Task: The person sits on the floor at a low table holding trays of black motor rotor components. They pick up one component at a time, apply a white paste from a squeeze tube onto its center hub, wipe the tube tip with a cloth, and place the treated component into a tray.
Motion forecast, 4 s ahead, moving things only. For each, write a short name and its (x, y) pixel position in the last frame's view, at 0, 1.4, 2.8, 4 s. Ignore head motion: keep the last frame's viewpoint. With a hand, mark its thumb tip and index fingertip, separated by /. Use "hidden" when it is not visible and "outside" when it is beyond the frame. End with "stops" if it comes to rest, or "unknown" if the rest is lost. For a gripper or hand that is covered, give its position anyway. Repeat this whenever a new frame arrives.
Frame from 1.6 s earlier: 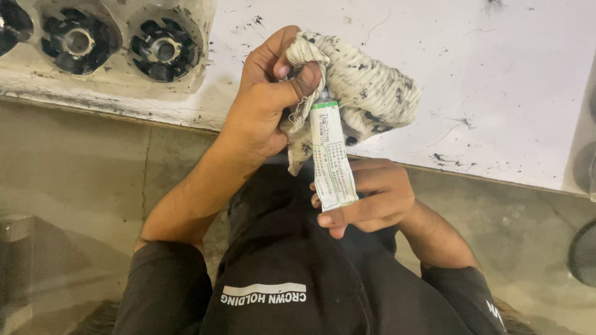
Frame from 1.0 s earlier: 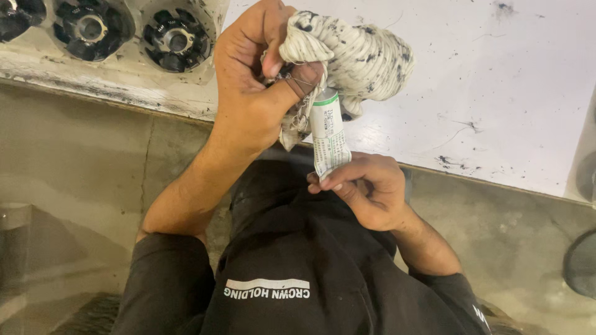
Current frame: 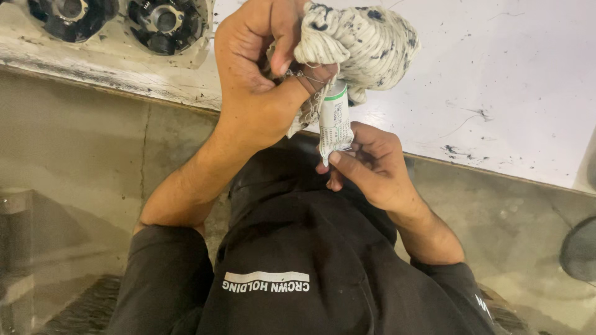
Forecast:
white and blue squeeze tube: (335, 121) (339, 150) (338, 172) (348, 149)
stained white cloth: (354, 49) (367, 72) (350, 106) (314, 113)
left hand: (332, 61)/(280, 64) (327, 59)/(296, 71) (315, 95)/(276, 103) (298, 144)/(264, 160)
right hand: (337, 156)/(327, 146) (336, 213)/(339, 203) (337, 250)/(331, 213) (355, 159)/(373, 140)

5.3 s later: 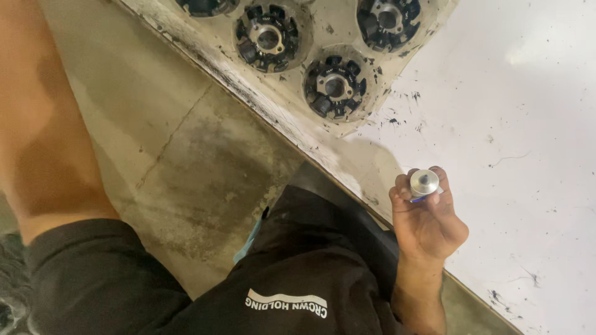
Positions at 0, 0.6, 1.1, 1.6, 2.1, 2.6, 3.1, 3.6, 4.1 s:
white and blue squeeze tube: (424, 184) (441, 174) (449, 190) (455, 258) (446, 261) (439, 260) (441, 262) (445, 259) (460, 259)
black rotor with silver hub: hidden hidden (337, 48) (419, 184) (421, 214) (413, 206) (415, 198) (403, 175) (406, 179)
right hand: (436, 198)/(430, 181) (452, 188)/(449, 171) (455, 211)/(466, 193) (452, 281)/(488, 276) (446, 272)/(471, 279) (441, 265)/(467, 285) (443, 267)/(467, 287) (448, 266)/(474, 283) (462, 267)/(484, 289)

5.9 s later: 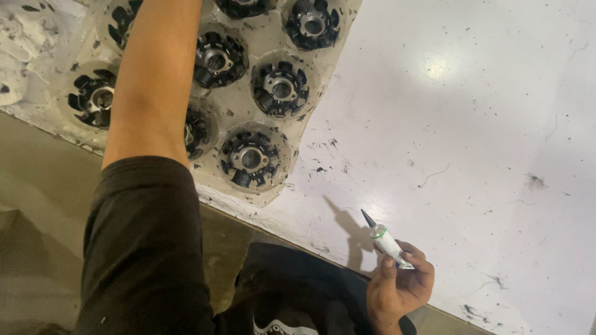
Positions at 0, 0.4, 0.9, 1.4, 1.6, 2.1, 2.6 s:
white and blue squeeze tube: (387, 245) (393, 239) (403, 288) (406, 322) (405, 322) (407, 322) (425, 333)
black rotor with silver hub: hidden (293, 17) (325, 241) (358, 290) (359, 288) (361, 267) (359, 264)
right hand: (388, 258)/(405, 256) (394, 255)/(409, 248) (408, 308)/(433, 305) (409, 333)/outside (408, 327)/outside (418, 328)/outside outside

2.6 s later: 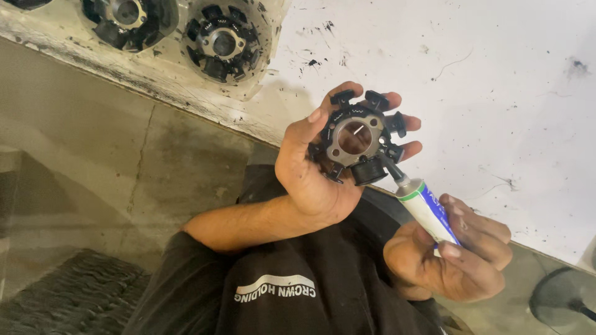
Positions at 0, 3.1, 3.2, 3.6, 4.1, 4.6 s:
white and blue squeeze tube: (426, 212) (409, 171) (406, 167) (400, 171) (441, 200) (474, 230)
black rotor with silver hub: (356, 138) hidden hidden outside stops
right hand: (430, 231)/(457, 241) (412, 184)/(433, 190) (410, 182)/(432, 187) (403, 185)/(423, 190) (445, 217)/(463, 226) (479, 246)/(493, 255)

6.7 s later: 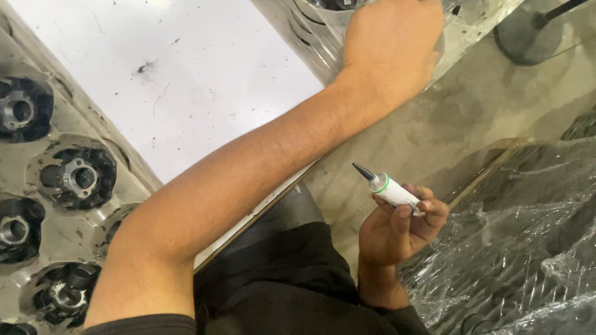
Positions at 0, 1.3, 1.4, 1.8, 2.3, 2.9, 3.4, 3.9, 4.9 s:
white and blue squeeze tube: (395, 194) (278, 269) (276, 272) (280, 268) (273, 272) (273, 271) (282, 275) (273, 270) (350, 233)
small black coil component: hidden (87, 327) outside outside outside (64, 333) (115, 324) (111, 321) (87, 325)
left hand: (419, 50)/(416, 29) (192, 273)/(153, 244) (187, 272)/(149, 245) (178, 280)/(138, 251) (194, 274)/(159, 239) (195, 268)/(158, 231) (205, 286)/(204, 232) (192, 288)/(208, 233) (194, 280)/(172, 232)
right hand: (408, 208)/(423, 203) (286, 287)/(320, 263) (285, 289)/(322, 267) (285, 293)/(327, 268) (275, 288)/(319, 276) (274, 291)/(320, 274) (287, 294)/(328, 280) (278, 295)/(321, 279) (356, 256)/(383, 232)

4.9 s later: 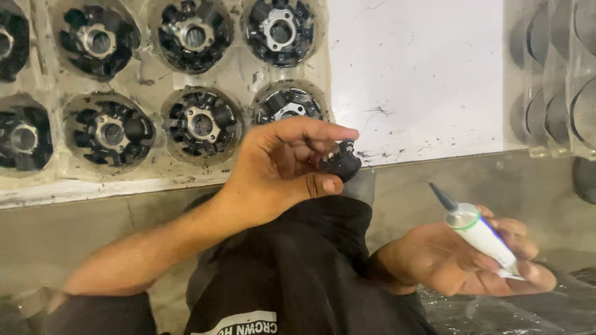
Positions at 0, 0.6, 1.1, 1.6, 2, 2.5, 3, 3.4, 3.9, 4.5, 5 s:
white and blue squeeze tube: (481, 236) (534, 269) (525, 256) (507, 242) (467, 208) (403, 217) (391, 216) (389, 214) (389, 216) (416, 221) (397, 210)
small black coil component: (341, 163) outside outside outside outside hidden hidden hidden hidden hidden hidden
small black coil component: hidden hidden hidden outside (379, 181) (327, 171) (316, 154) (317, 154) (320, 153) (332, 162) (336, 164)
left hand: (339, 186)/(350, 134) (546, 103)/(539, 87) unknown
right hand: (489, 258)/(512, 254) (560, 296)/(576, 285) (543, 277)/(552, 271) (526, 262)/(532, 252) (472, 225)/(486, 219) (404, 234)/(440, 230) (396, 231)/(434, 242) (393, 229)/(431, 242) (395, 228)/(432, 244) (419, 230)/(454, 244) (408, 218)/(440, 240)

